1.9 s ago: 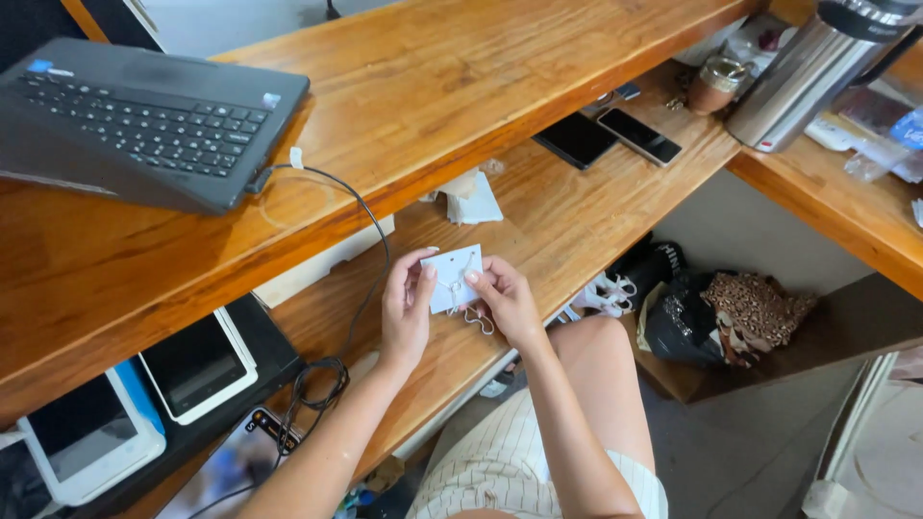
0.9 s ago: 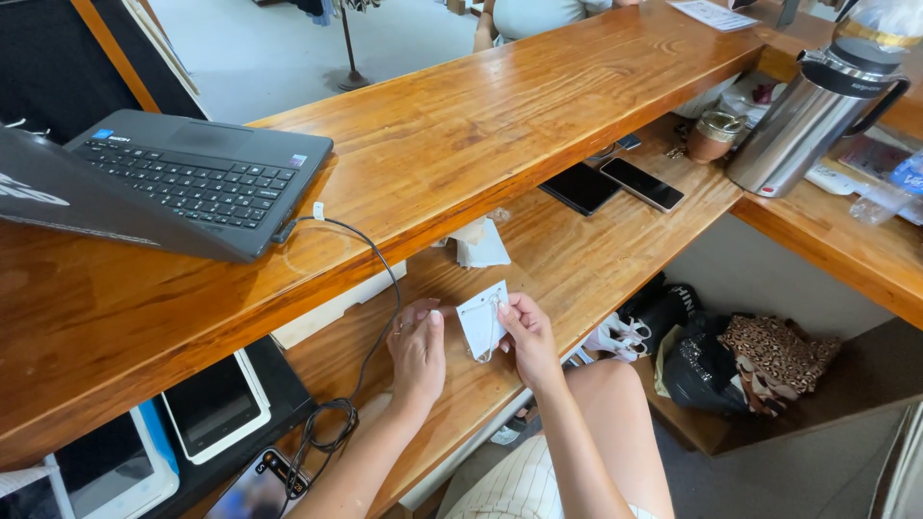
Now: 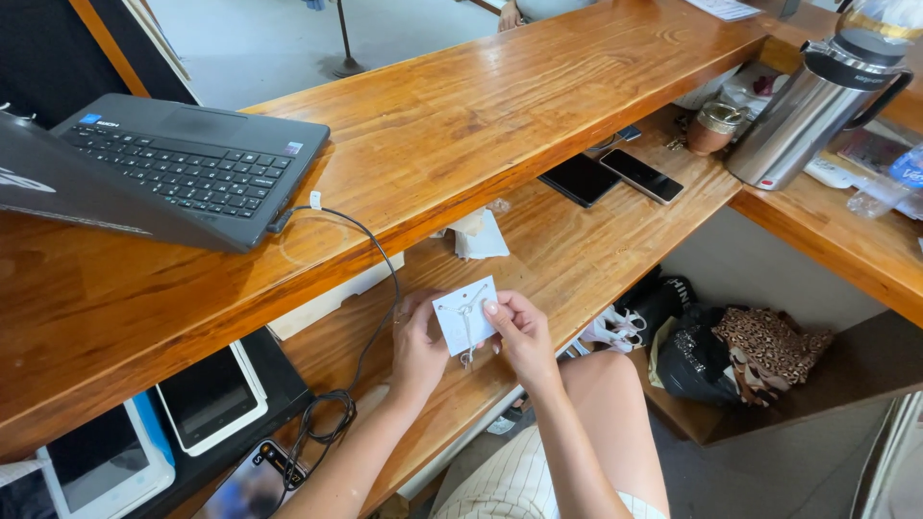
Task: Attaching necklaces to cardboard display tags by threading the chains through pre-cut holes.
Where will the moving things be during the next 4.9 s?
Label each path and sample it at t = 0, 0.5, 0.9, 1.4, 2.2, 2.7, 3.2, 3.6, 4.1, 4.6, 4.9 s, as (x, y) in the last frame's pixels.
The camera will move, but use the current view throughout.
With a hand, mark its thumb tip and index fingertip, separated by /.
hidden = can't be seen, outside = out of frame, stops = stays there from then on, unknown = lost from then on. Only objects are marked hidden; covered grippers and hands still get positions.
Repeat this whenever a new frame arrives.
white cardboard display tag: (467, 314) (456, 328) (468, 305) (480, 299) (483, 309) (484, 311) (486, 307) (487, 304) (465, 302) (463, 302) (449, 296)
silver chain necklace: (467, 319) (464, 323) (474, 315) (471, 304) (477, 316) (480, 312) (488, 307) (485, 299) (463, 301) (463, 309) (460, 311)
left hand: (463, 315)/(454, 299) (465, 317)/(456, 300) (445, 308)/(447, 300) (444, 301)/(449, 302) (452, 311)/(451, 309) (458, 317)/(457, 315) (463, 321)/(465, 313) (443, 312)/(447, 314) (466, 314)/(467, 321) (457, 319)/(463, 318) (440, 309)/(452, 304)
right hand: (488, 304)/(480, 302) (475, 314)/(470, 315) (491, 298)/(485, 294) (502, 293)/(497, 287) (504, 300)/(499, 293) (509, 303)/(498, 301) (509, 300)/(502, 294) (510, 297)/(503, 291) (487, 300)/(504, 291) (473, 309)/(474, 309) (479, 313)/(473, 317)

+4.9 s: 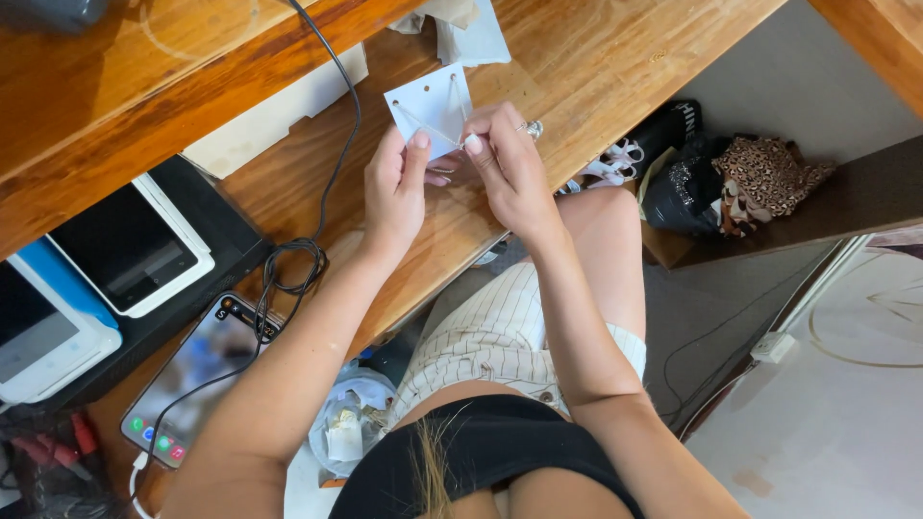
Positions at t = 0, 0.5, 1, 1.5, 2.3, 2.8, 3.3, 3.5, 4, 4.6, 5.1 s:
white cardboard display tag: (430, 111) (432, 111) (444, 112) (428, 108) (433, 109) (406, 102) (434, 111) (410, 102) (444, 117) (428, 115) (439, 123)
silver chain necklace: (444, 133) (450, 140) (453, 139) (449, 137) (436, 148) (426, 166) (441, 160) (428, 155) (448, 159) stops
left hand: (418, 131)/(434, 124) (420, 133)/(431, 132) (427, 138)/(434, 145) (416, 128)/(428, 127) (419, 137)/(420, 128) (395, 120)/(412, 133) (421, 132)/(426, 151) (398, 120)/(412, 136) (430, 133)/(434, 158) (415, 123)/(420, 151) (419, 130)/(426, 135)
right hand: (472, 135)/(463, 142) (438, 173)/(457, 145) (457, 152)/(463, 145) (452, 151)/(475, 124) (435, 195)/(441, 160) (450, 216)/(453, 213) (437, 182)/(436, 180) (443, 210)/(443, 207) (427, 184)/(428, 174) (453, 189)/(456, 195) (488, 121)/(477, 108)

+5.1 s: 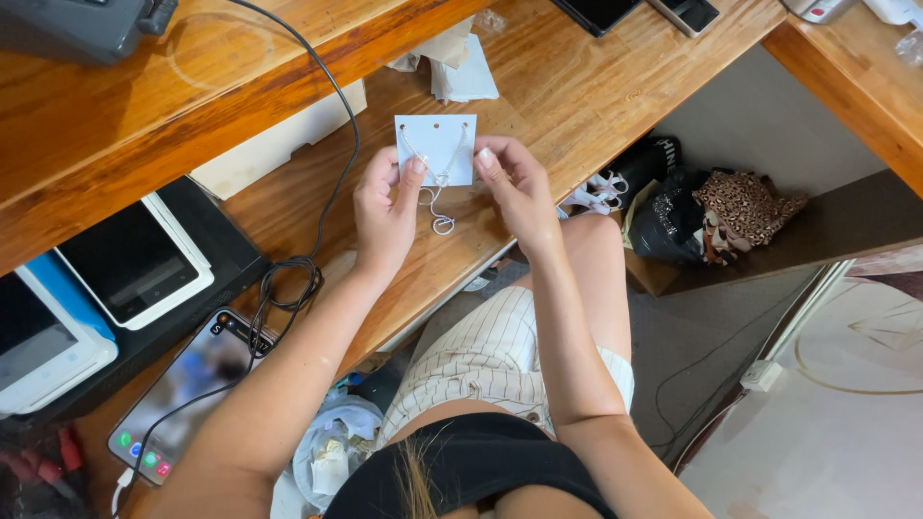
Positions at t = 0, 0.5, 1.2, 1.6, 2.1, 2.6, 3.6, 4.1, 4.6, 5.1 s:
white cardboard display tag: (436, 150) (457, 137) (470, 175) (468, 176) (454, 161) (460, 157) (438, 147) (458, 154) stops
silver chain necklace: (438, 185) (452, 180) (453, 198) (449, 216) (455, 215) (459, 148) (478, 170) (458, 162) (466, 166) (473, 178)
left hand: (416, 156)/(423, 161) (457, 179)/(418, 131) (489, 237)/(465, 150) (496, 248)/(467, 140) (474, 189)/(466, 218) (472, 183)/(451, 212) (440, 167)/(432, 197) (442, 185)/(437, 180) (445, 181)/(440, 177) (446, 190)/(444, 187)
right hand: (480, 149)/(470, 137) (473, 160)/(479, 169) (489, 159)/(473, 133) (496, 159)/(497, 166) (489, 151)/(493, 149) (467, 153)/(471, 137) (495, 180)/(498, 202) (442, 185)/(454, 174) (481, 168)/(488, 167) (481, 160)/(487, 128)

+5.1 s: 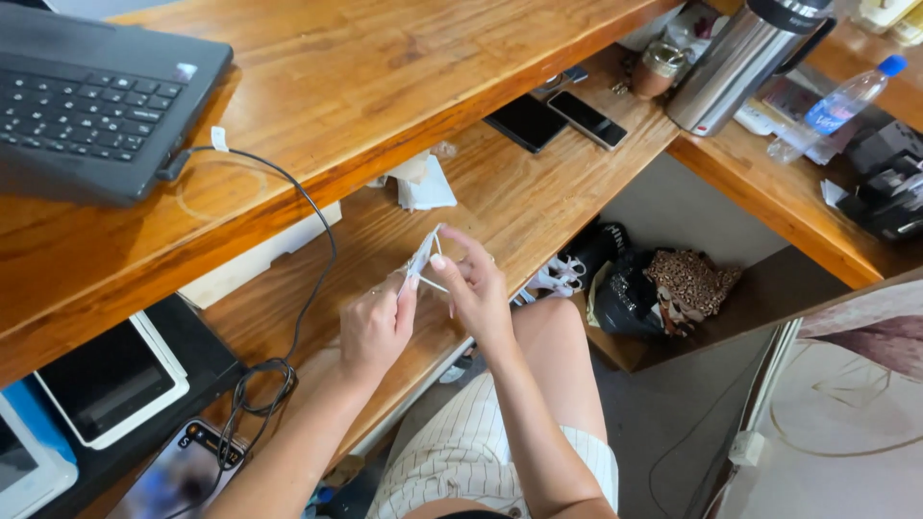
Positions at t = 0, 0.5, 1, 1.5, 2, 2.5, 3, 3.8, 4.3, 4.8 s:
white cardboard display tag: (421, 257) (395, 258) (389, 256) (410, 263) (404, 263) (385, 252) (411, 266) (428, 249) (424, 248) (431, 251)
silver chain necklace: (436, 274) (426, 262) (412, 291) (413, 292) (422, 295) (410, 304) (415, 295) (429, 252) (434, 244) (438, 238)
left hand: (412, 285)/(410, 283) (400, 274)/(391, 298) (403, 266)/(402, 290) (418, 279)/(398, 307) (410, 275)/(403, 311) (393, 266)/(393, 280) (416, 278)/(398, 313) (416, 281)/(427, 248) (434, 288)/(438, 265) (438, 286)/(427, 278)
right hand: (441, 258)/(445, 232) (430, 261)/(434, 258) (420, 290)/(421, 280) (417, 259)/(429, 255) (447, 245)/(447, 245) (428, 285)/(427, 268) (444, 248)/(443, 250) (428, 265)/(434, 273) (450, 255)/(456, 245) (462, 234)/(479, 219)

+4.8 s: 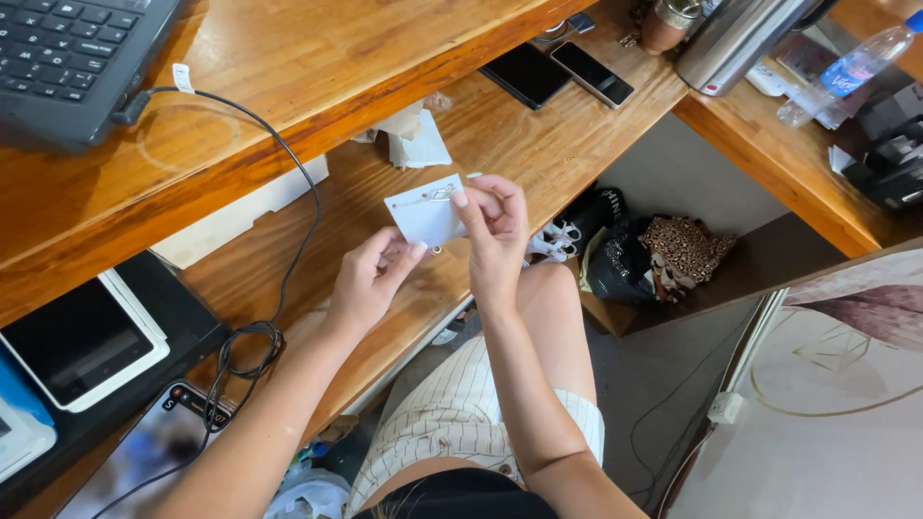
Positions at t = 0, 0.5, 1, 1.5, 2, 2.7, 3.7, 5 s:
white cardboard display tag: (427, 212) (406, 233) (408, 244) (407, 240) (412, 240) (391, 228) (386, 237) (376, 243)
silver chain necklace: (434, 198) (413, 218) (410, 229) (411, 228) (412, 225) (404, 256) (425, 236) (411, 237)
left hand: (433, 249)/(422, 240) (408, 239)/(405, 254) (405, 246)/(406, 256) (415, 238)/(416, 255) (424, 249)/(417, 251) (402, 233)/(386, 238) (389, 247)/(368, 212) (417, 242)/(412, 224)
right hand: (460, 194)/(479, 178) (421, 213)/(432, 197) (409, 227)/(423, 218) (414, 224)/(433, 217) (421, 223)/(434, 215) (407, 278)/(411, 268) (439, 240)/(441, 231) (418, 222)/(415, 234)

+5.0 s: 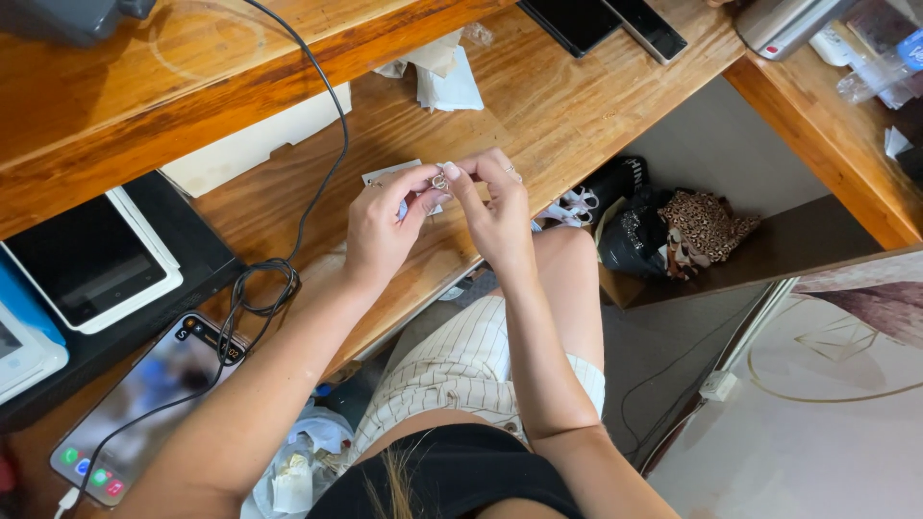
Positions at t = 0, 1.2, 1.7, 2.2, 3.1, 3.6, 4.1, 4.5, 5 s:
white cardboard display tag: (399, 187) (449, 202) (447, 204) (447, 202) (436, 174) (407, 136) (417, 138) (391, 132) (391, 134)
silver chain necklace: (438, 183) (494, 186) (522, 186) (508, 219) (476, 207) (411, 165) (426, 167) (408, 153) (404, 157)
left hand: (443, 190)/(439, 169) (434, 204)/(433, 192) (424, 212)/(414, 177) (435, 206)/(409, 174) (429, 195)/(409, 173) (392, 155)/(388, 147) (404, 163)/(407, 163) (374, 153)/(384, 151) (368, 150)/(379, 151)
right hand: (449, 167)/(443, 180) (594, 153)/(575, 158) (693, 170)/(674, 169) (581, 142)/(567, 153) (509, 149)/(499, 155) (411, 200)/(426, 173) (427, 173)/(426, 177) (435, 177)/(433, 185) (431, 190)/(429, 196)

